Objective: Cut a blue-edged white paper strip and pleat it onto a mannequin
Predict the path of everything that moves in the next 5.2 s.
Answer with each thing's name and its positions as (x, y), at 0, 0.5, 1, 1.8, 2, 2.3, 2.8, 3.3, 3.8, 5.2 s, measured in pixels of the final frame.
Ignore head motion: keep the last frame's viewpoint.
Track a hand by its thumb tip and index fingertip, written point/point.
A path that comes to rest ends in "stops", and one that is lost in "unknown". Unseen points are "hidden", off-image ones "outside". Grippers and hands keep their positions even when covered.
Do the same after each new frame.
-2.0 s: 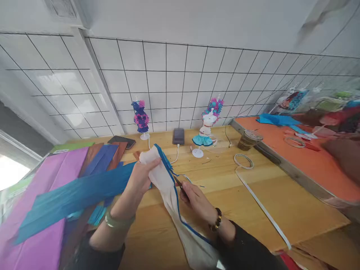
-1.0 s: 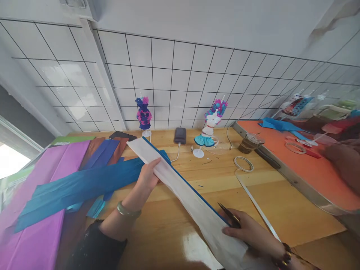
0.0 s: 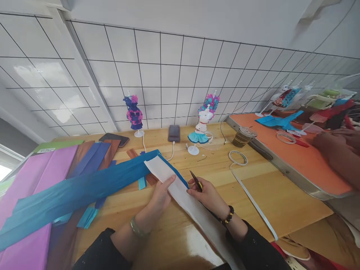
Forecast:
white paper strip with blue edge: (191, 208) (190, 212) (188, 209) (189, 209) (188, 209) (186, 208) (182, 207) stops
black and yellow thread snips: (197, 182) (195, 186) (196, 189) (191, 193) (190, 191) (188, 191) (185, 189) stops
right hand: (188, 190)/(189, 185) (186, 194)/(187, 188) (188, 195)/(187, 192) (190, 189)/(188, 198) (188, 185)/(190, 197) (185, 182)/(186, 193) (183, 181)/(182, 191) (181, 180)/(178, 188) (181, 180)/(177, 188) (181, 180)/(179, 191)

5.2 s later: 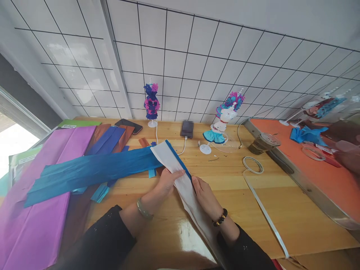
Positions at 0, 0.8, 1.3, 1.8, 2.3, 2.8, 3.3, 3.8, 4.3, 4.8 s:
left hand: (187, 172)/(183, 169) (188, 174)/(185, 168) (188, 174)/(184, 168) (188, 174)/(184, 168) (189, 175)/(184, 169) (187, 173)/(184, 169) (188, 173)/(184, 169) (182, 166)/(182, 166) (181, 166)/(176, 161) (182, 167)/(177, 162)
right hand: (192, 176)/(188, 186) (192, 172)/(184, 178) (190, 172)/(183, 177) (191, 172)/(183, 178) (190, 173)/(183, 178) (191, 172)/(185, 180) (190, 172)/(187, 182) (190, 173)/(188, 183) (189, 175)/(188, 186) (189, 174)/(183, 182)

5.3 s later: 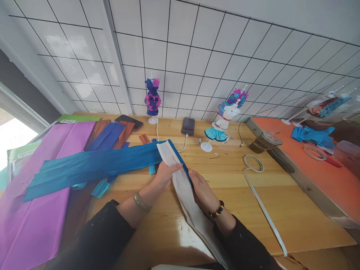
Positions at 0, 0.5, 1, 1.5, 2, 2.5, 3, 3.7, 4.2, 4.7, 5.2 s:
black and yellow thread snips: (191, 181) (193, 185) (194, 189) (193, 185) stops
right hand: (189, 169)/(185, 177) (191, 171)/(188, 183) (190, 175)/(190, 187) (189, 172)/(186, 181) (189, 172)/(187, 183) (189, 172)/(186, 181) (189, 172)/(186, 181) (188, 172)/(187, 181) (189, 172)/(188, 182) (189, 173)/(190, 183) (189, 172)/(192, 184)

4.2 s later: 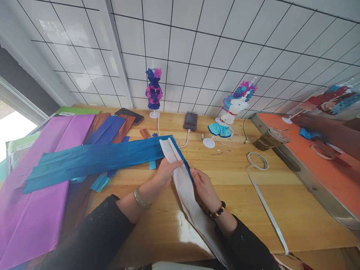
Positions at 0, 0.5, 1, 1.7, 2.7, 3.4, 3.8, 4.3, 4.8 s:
white paper strip with blue edge: (188, 199) (187, 199) (186, 199) (184, 202) (183, 203) (183, 203) (183, 202) (182, 202) (181, 205)
black and yellow thread snips: (192, 180) (192, 180) (192, 181) (191, 178) (191, 179) (191, 179) (191, 179) (192, 178) (186, 173)
left hand: (185, 162)/(183, 158) (184, 161)/(182, 157) (184, 161)/(181, 157) (188, 166)/(185, 159) (187, 163)/(182, 157) (187, 163)/(183, 157) (187, 163)/(183, 158) (179, 153)/(179, 153) (172, 154)/(168, 151)

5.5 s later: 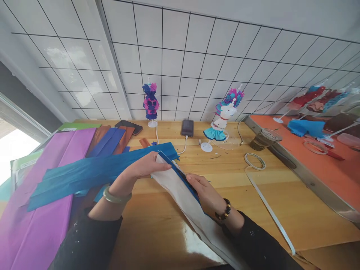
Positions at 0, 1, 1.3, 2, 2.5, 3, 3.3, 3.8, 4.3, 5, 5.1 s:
black and yellow thread snips: (190, 186) (197, 187) (195, 187) (192, 187) (186, 181) (188, 181) (188, 182) (186, 180) stops
left hand: (172, 167)/(172, 171) (175, 169)/(174, 173) (176, 171)/(176, 176) (179, 174)/(177, 175) (179, 173)/(178, 174) (179, 172)/(179, 172) (178, 172)/(178, 173) stops
right hand: (186, 175)/(187, 189) (196, 179)/(200, 192) (192, 177)/(195, 190) (189, 178)/(185, 186) (187, 180)/(183, 182) (186, 177)/(182, 183) (186, 176)/(182, 183) (186, 176)/(185, 185) (187, 177)/(185, 186) (187, 177)/(183, 184) (186, 177)/(183, 183)

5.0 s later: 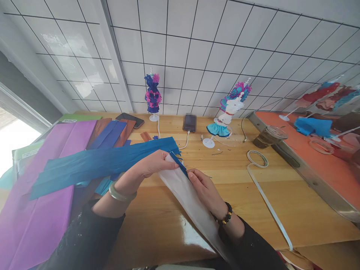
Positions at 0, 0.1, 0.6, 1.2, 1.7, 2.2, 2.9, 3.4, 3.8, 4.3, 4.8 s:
white paper strip with blue edge: (195, 207) (195, 207) (195, 209) (195, 208) (195, 208) (195, 209) (195, 210) (199, 210) (205, 209) (209, 210) (212, 176)
black and yellow thread snips: (188, 174) (187, 173) (187, 173) (188, 172) (188, 173) (188, 173) (188, 173) (199, 161) (228, 165) (238, 168) hidden
left hand: (180, 166)/(178, 169) (181, 167)/(179, 170) (182, 169)/(179, 172) (182, 165)/(175, 170) (183, 168)/(176, 174) (183, 165)/(177, 172) (185, 169)/(179, 175) (184, 166)/(179, 173) (179, 157)/(177, 162) (178, 154)/(179, 154) (209, 187)/(214, 176)
right hand: (189, 172)/(185, 178) (188, 172)/(184, 178) (189, 171)/(186, 179) (189, 172)/(186, 179) (188, 170)/(184, 177) (189, 170)/(185, 176) (189, 169)/(185, 177) (201, 161)/(195, 167) (226, 166)/(225, 166) (196, 180)/(194, 185) (202, 141)/(203, 138)

